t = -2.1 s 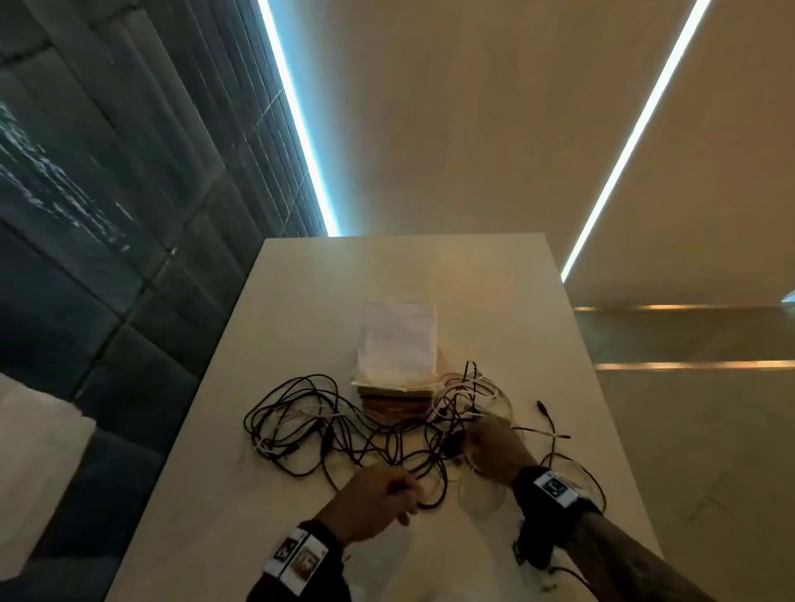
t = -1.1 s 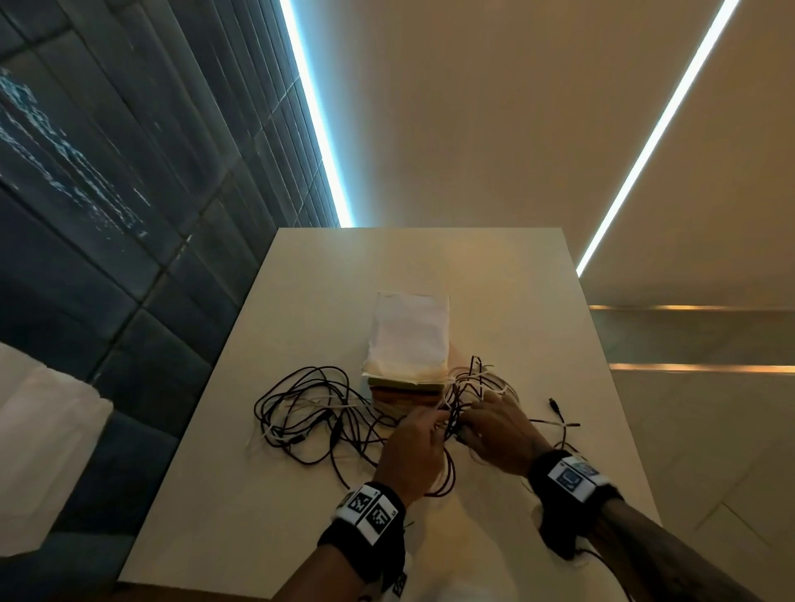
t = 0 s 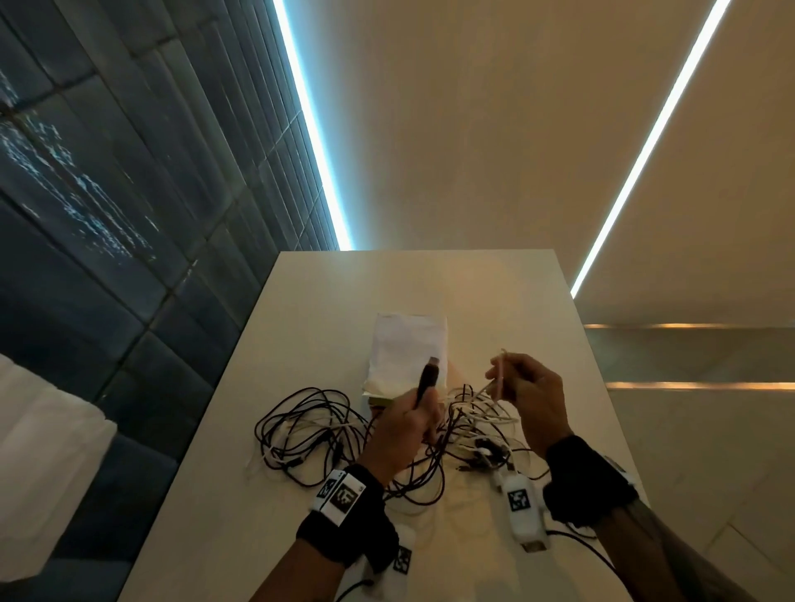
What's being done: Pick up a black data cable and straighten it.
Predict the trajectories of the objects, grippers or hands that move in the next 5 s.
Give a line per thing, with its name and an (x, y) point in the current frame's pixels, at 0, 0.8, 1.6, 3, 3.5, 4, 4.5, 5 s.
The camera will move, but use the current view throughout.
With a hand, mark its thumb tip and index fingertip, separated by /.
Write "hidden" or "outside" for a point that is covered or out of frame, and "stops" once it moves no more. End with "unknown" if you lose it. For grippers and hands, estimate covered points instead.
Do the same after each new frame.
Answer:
black data cable: (429, 453) (406, 386) (394, 352) (370, 372) (391, 360) (349, 367) (333, 364) (355, 353)
left hand: (433, 389)/(438, 418) (367, 297)/(390, 325) (363, 340)/(381, 358) (333, 345)/(347, 356) (340, 324)/(356, 347) (291, 308)/(297, 324) (273, 316)/(288, 334) (304, 317)/(322, 333)
right hand: (502, 368)/(492, 365) (421, 397)/(421, 425) (408, 365)/(415, 375) (382, 358)/(379, 373) (380, 383)/(393, 402) (385, 413)/(381, 438) (385, 374)/(392, 388) (350, 382)/(366, 400)

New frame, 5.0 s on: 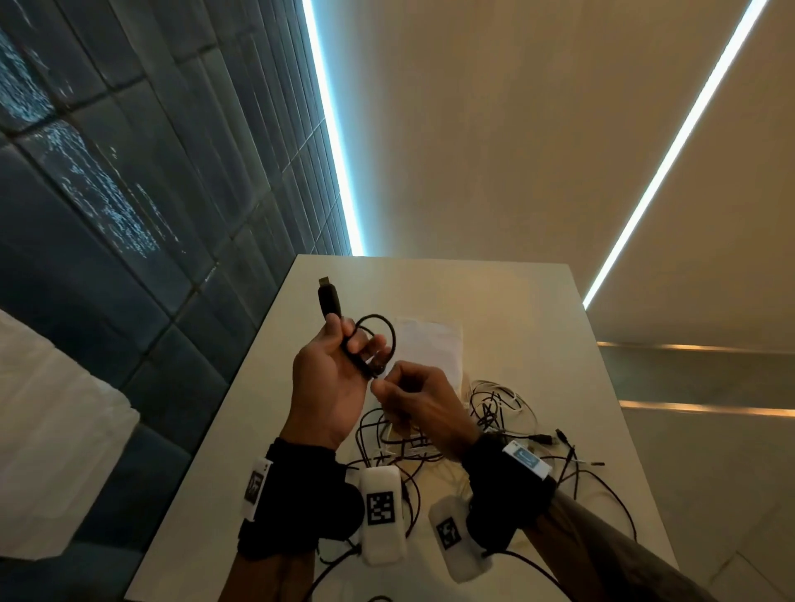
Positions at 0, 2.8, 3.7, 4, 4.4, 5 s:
black data cable: (379, 354) (482, 453) (495, 502) (538, 527) (517, 519) (488, 508)
left hand: (333, 316)/(351, 331) (455, 346)/(472, 371) (419, 330)/(438, 343) (497, 354)/(512, 379) unknown
right hand: (375, 381)/(389, 399) (494, 468)/(469, 448) unknown

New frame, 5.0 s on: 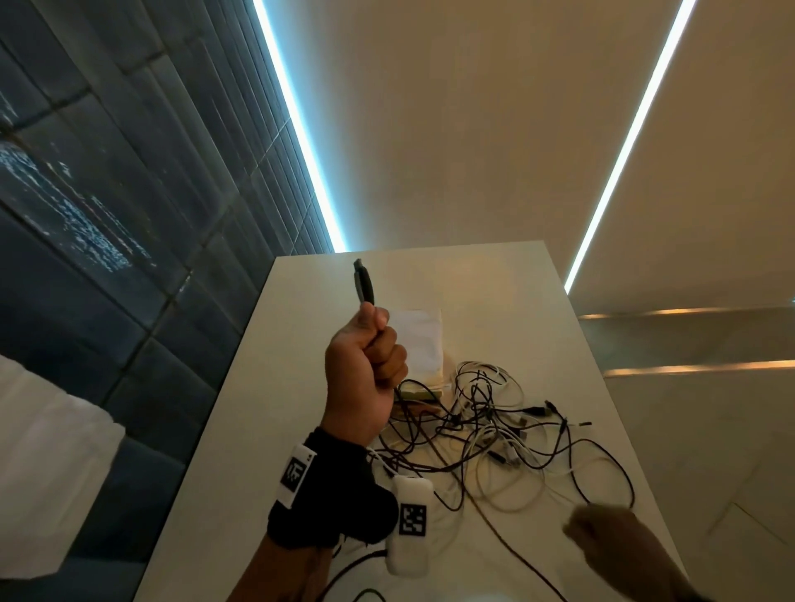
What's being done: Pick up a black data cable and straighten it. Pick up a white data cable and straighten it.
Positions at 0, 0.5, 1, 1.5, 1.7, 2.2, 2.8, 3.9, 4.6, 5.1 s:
black data cable: (458, 476) (437, 471) (419, 460) (420, 452) (420, 449) (408, 428) (372, 443) (373, 420) (361, 425) (367, 410)
white data cable: (503, 474) (503, 474) (489, 405) (462, 389) (446, 386) (415, 362) (397, 389) (391, 381) (380, 326) (374, 359)

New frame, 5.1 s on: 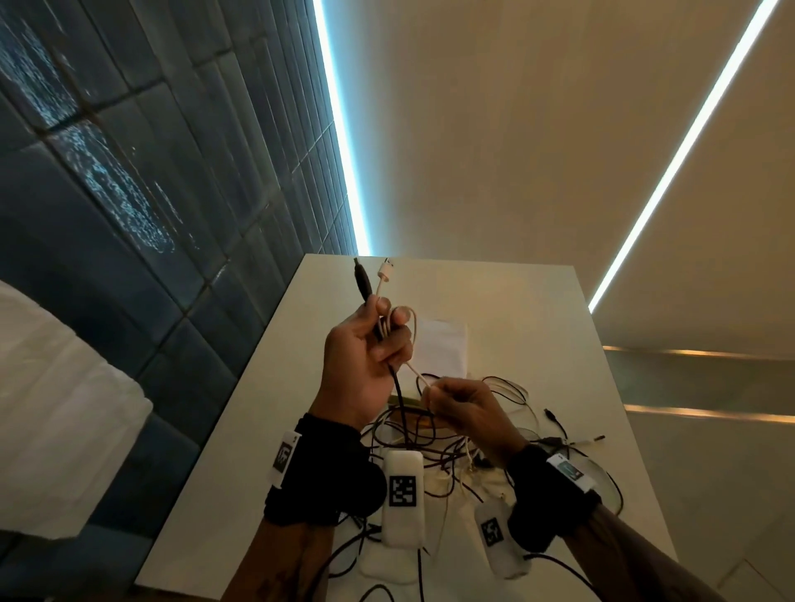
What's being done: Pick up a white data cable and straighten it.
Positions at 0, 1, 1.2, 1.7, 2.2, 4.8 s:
black data cable: (402, 416) (396, 424) (406, 417) (408, 428) (386, 444) hidden
white data cable: (414, 366) (414, 343) (407, 358) (414, 383) (416, 358) hidden
left hand: (376, 298)/(386, 309) (378, 321)/(394, 331) (376, 308)/(390, 319) (367, 302)/(376, 315) (355, 316)/(365, 332) unknown
right hand: (431, 392)/(425, 406) (423, 344)/(428, 356) (415, 374)/(416, 388) (437, 419)/(437, 441) (448, 370)/(444, 384) unknown

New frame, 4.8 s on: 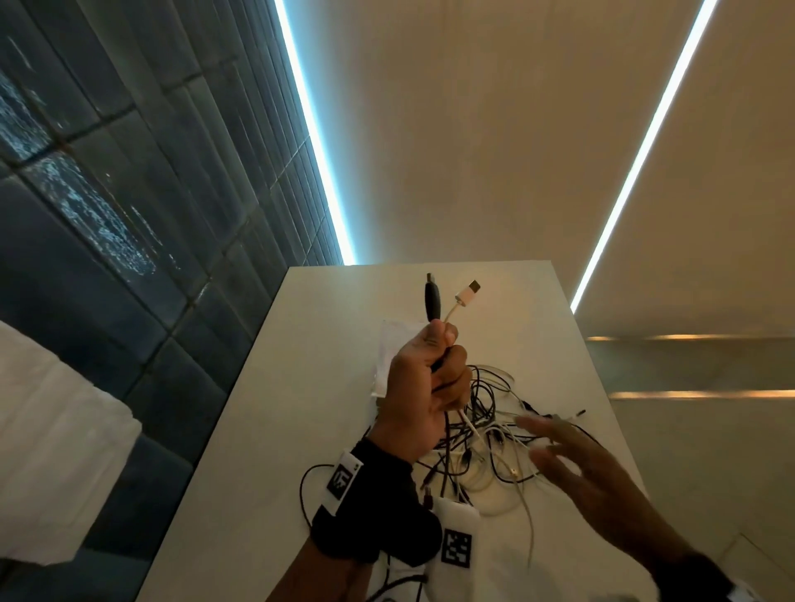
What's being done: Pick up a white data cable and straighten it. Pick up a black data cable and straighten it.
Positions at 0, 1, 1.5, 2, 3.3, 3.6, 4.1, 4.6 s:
black data cable: hidden (475, 403) (442, 429) (428, 453) (406, 432) (403, 436) (394, 429) (364, 428)
white data cable: hidden (484, 383) (448, 434) (413, 439) (412, 438) (411, 442) (402, 426) (371, 436)
black data cable: hidden hidden hidden hidden (431, 385) (412, 353) (408, 383) (387, 401)

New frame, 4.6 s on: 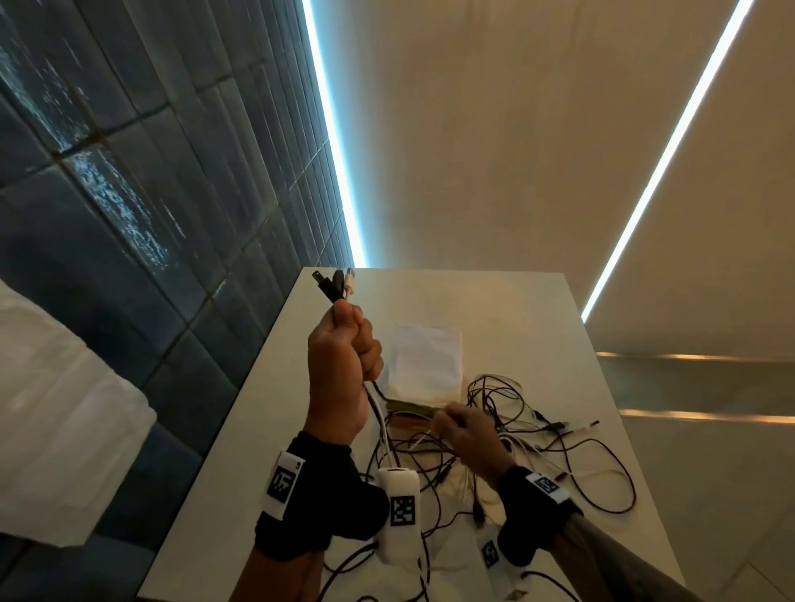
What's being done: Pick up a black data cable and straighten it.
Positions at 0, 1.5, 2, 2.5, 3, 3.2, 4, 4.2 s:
black data cable: (383, 428) (345, 434) (375, 432) (367, 438) (340, 436) (346, 446) (368, 430) (358, 423)
white data cable: (390, 437) (348, 422) (382, 432) (371, 426) (344, 429) (350, 439) (375, 426) (367, 416)
black data cable: (404, 403) (366, 391) (369, 354) (380, 381) (356, 392) (385, 373) (379, 352) (368, 356)
left hand: (345, 305)/(361, 324) (311, 316)/(325, 328) (334, 313)/(354, 328) (337, 311)/(352, 334) (308, 317)/(321, 335) (328, 331)/(343, 348) (333, 311)/(348, 332) (315, 304)/(331, 321)
right hand: (435, 415)/(435, 434) (421, 413)/(421, 432) (377, 372)/(383, 385) (414, 424)/(414, 451) (415, 438)/(411, 459) (416, 379)/(411, 387) (396, 389)/(406, 423) (408, 411)/(413, 447)

